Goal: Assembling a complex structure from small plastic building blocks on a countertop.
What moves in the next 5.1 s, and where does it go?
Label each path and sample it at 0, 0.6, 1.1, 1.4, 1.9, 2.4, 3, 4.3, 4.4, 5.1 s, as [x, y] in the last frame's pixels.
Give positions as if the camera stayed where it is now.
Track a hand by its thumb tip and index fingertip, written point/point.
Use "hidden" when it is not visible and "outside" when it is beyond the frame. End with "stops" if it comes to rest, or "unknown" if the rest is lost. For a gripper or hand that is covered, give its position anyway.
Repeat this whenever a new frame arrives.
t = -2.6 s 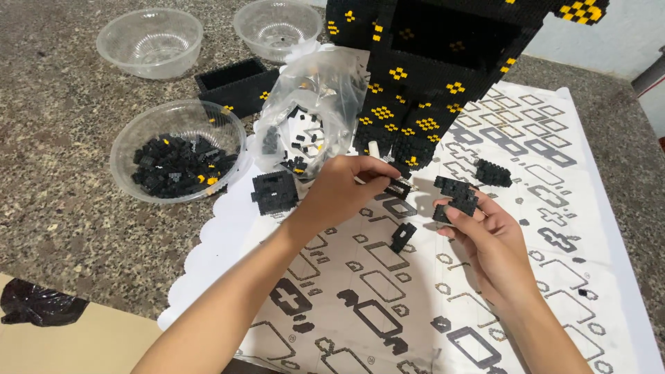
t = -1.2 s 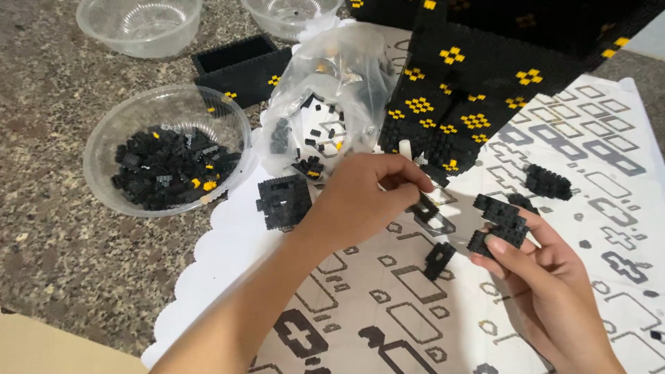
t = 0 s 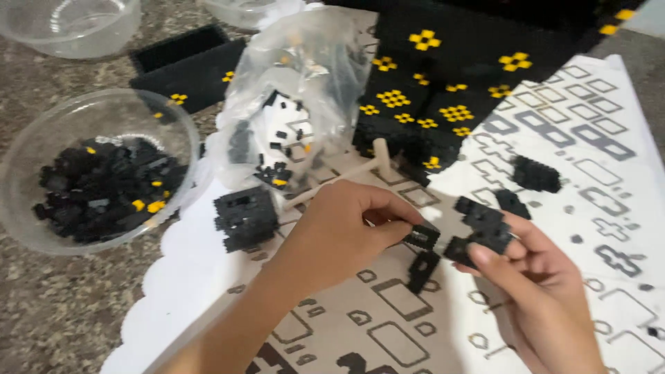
black notched block assembly: [479, 232] [469, 235] [472, 237] [472, 238] [469, 240] [471, 241] [476, 240] [465, 231] stops
small black slotted block piece: [421, 237] [449, 249] [455, 251] [454, 255] [455, 257] [456, 258] hidden hidden hidden hidden
left hand: [410, 224]/[426, 230] [428, 241]/[453, 241] [437, 241]/[455, 231] [441, 245]/[459, 235] [442, 244]/[461, 237] [448, 247]/[469, 239] [470, 274]/[469, 252] [445, 265]/[436, 205] [446, 266]/[437, 205] [444, 265]/[445, 218]
right hand: [479, 253]/[485, 216] [487, 242]/[482, 226] [491, 242]/[477, 229] [490, 240]/[472, 227] [493, 242]/[472, 230] [494, 240]/[471, 240] [488, 240]/[487, 232] [469, 260]/[465, 250] stops

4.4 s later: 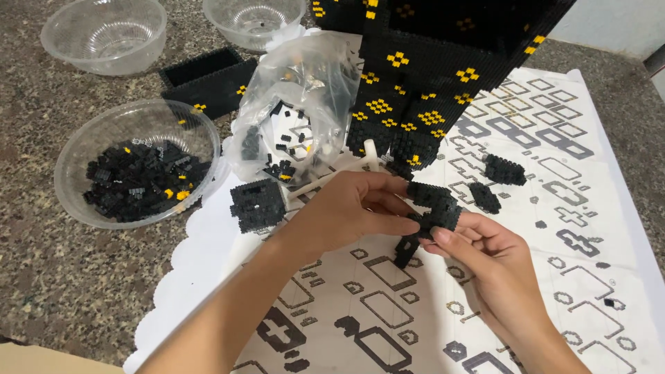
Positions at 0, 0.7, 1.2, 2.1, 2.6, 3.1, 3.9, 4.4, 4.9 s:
black notched block assembly: [434, 209] [434, 208] [432, 208] [434, 206] [439, 211] [442, 214] [437, 213] [438, 212] [447, 220]
small white plastic mallet: [343, 170] [343, 170] [343, 170] [343, 170] [370, 167] [417, 211] [417, 182] [417, 179] [422, 194]
left hand: [415, 228]/[413, 189] [414, 228]/[418, 198] [415, 227]/[412, 186] [395, 192]/[403, 171] [362, 176]/[366, 174] [405, 217]/[413, 217] [416, 194]/[430, 192] [408, 187]/[419, 186] [412, 202]/[426, 193]
right hand: [441, 235]/[437, 225] [440, 235]/[438, 224] [442, 234]/[450, 230] [450, 228]/[455, 209] [450, 225]/[457, 205] [459, 230]/[450, 204] [462, 236]/[454, 203] [436, 238]/[452, 193] [449, 237]/[448, 207]

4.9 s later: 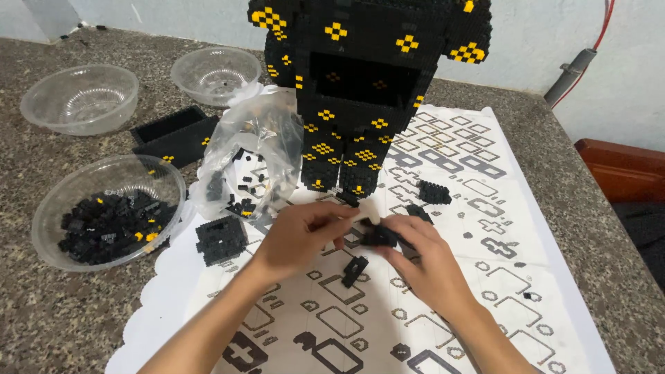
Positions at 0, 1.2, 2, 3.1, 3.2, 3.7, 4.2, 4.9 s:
small white plastic mallet: [359, 216] [357, 219] [366, 240] [357, 208] [359, 227] [366, 211] [358, 226] [374, 236]
left hand: [347, 222]/[359, 215] [343, 225]/[353, 219] [353, 244]/[361, 241] [346, 222]/[356, 213] [347, 231]/[356, 227] [355, 225]/[365, 207] [341, 232]/[354, 230] [359, 242]/[370, 234]
right hand: [381, 250]/[379, 225] [378, 256]/[381, 210] [388, 255]/[375, 213] stops

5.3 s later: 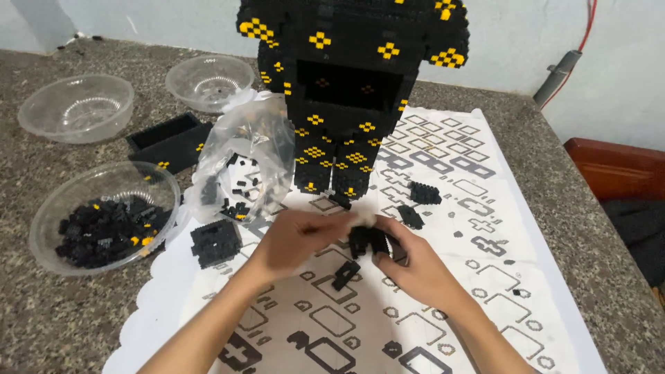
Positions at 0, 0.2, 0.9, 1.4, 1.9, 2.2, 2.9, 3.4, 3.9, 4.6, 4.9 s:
black notched block assembly: [369, 242] [368, 243] [365, 231] [367, 240] [361, 237] [360, 246] [362, 242] [360, 228] [369, 228] [362, 240] [367, 238]
small white plastic mallet: [359, 219] [356, 219] [321, 202] hidden hidden hidden [321, 215] [321, 215] hidden hidden hidden
left hand: [345, 227]/[356, 217] [345, 225]/[357, 214] [308, 219]/[321, 207] [355, 247]/[359, 234] [348, 249]/[352, 215] [344, 241]/[351, 228] [348, 261]/[347, 254] [341, 241]/[343, 241] [330, 224]/[339, 224] [348, 256]/[355, 221] [348, 257]/[369, 221]
right hand: [380, 256]/[369, 225] [379, 258]/[368, 224] [376, 256]/[363, 221] [389, 232]/[371, 227] [375, 253]/[367, 228] [379, 252]/[367, 225] [379, 249]/[374, 217] [378, 243]/[374, 214] [388, 234]/[383, 209] [379, 242]/[374, 217] [383, 241]/[375, 217]

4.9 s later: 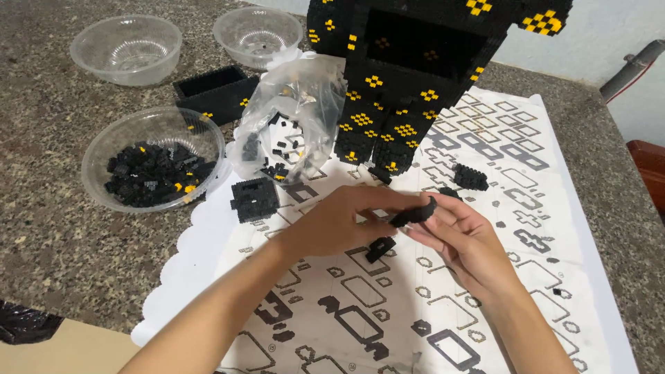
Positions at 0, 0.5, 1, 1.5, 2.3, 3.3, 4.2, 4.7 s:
black notched block assembly: [415, 214] [414, 228] [427, 231] [418, 237] [405, 241] stops
narrow black slotted block piece: [380, 248] [380, 248] [373, 222] [380, 216] [376, 228] [378, 227] [379, 208] [374, 202]
left hand: [397, 230]/[425, 196] [386, 222]/[407, 199] [384, 241]/[388, 228] [376, 219]/[390, 201] [382, 220]/[383, 210] [383, 218]/[389, 207] [385, 223]/[389, 199] [384, 218]/[385, 194]
right hand: [428, 220]/[421, 194] [440, 217]/[414, 196] [441, 217]/[419, 196] [429, 223]/[413, 204] [413, 251]/[400, 210] [413, 248]/[399, 207] stops

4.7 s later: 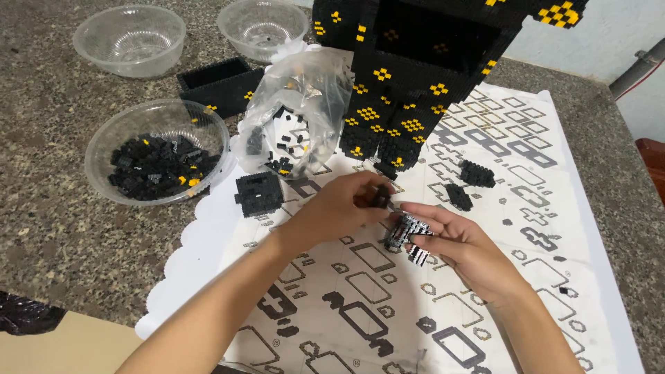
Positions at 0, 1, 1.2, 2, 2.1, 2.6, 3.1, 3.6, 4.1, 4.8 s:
black notched block assembly: [409, 237] [418, 216] [415, 214] [422, 197] [422, 197] [430, 206] stops
narrow black slotted block piece: [380, 197] [395, 201] [397, 207] [395, 201] [394, 201] [388, 202] [386, 199] [387, 201] [388, 203] [404, 211]
left hand: [390, 213]/[391, 189] [404, 209]/[412, 196] [408, 212]/[412, 210] [390, 200]/[400, 186] [389, 198]/[399, 186] [384, 193]/[390, 184] [381, 192]/[388, 184] [383, 192]/[391, 184] [381, 197]/[391, 186] [393, 206]/[401, 195]
right hand: [416, 243]/[402, 205] [428, 222]/[422, 193] [431, 220]/[428, 199] [431, 221]/[430, 201] [428, 221]/[428, 199] [423, 232]/[420, 201] [425, 230]/[420, 201] [423, 231]/[419, 201] [421, 227]/[420, 196] [424, 225]/[425, 196]

